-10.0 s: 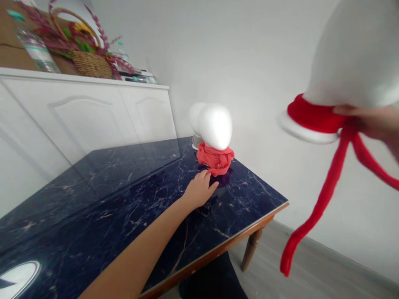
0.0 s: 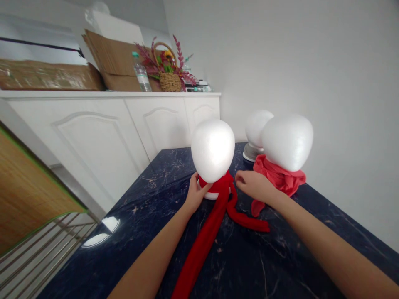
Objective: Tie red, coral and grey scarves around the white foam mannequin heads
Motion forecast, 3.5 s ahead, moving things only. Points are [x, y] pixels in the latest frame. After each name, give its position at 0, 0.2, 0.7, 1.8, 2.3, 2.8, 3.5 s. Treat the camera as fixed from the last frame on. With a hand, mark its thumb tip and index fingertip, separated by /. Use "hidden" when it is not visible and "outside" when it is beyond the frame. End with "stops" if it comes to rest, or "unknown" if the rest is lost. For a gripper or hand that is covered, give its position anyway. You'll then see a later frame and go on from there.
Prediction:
red scarf: [222, 197] [222, 198] [222, 198] [210, 199] [188, 196] [194, 197] [190, 194]
right hand: [237, 184]/[236, 187] [230, 174]/[231, 179] [229, 178]/[230, 180] [234, 166]/[232, 169] unknown

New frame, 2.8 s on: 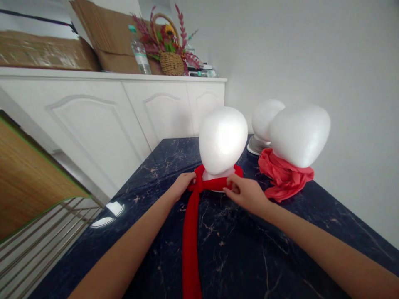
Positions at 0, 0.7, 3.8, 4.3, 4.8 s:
white foam mannequin head: [223, 145] [223, 145] [151, 123] [147, 132] [148, 133]
red scarf: [196, 189] [192, 185] hidden hidden [256, 205]
right hand: [226, 186]/[228, 184] [238, 183]/[238, 183] unknown

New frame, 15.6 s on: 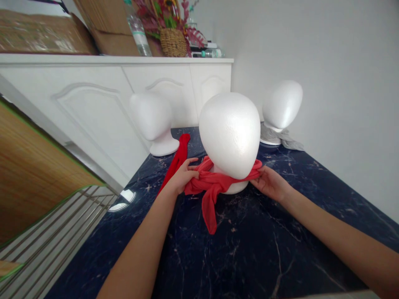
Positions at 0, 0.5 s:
coral scarf: [213, 184] [257, 191]
left hand: [198, 178]/[200, 161] [188, 168]/[196, 158]
right hand: [253, 171]/[250, 164] [261, 164]/[262, 166]

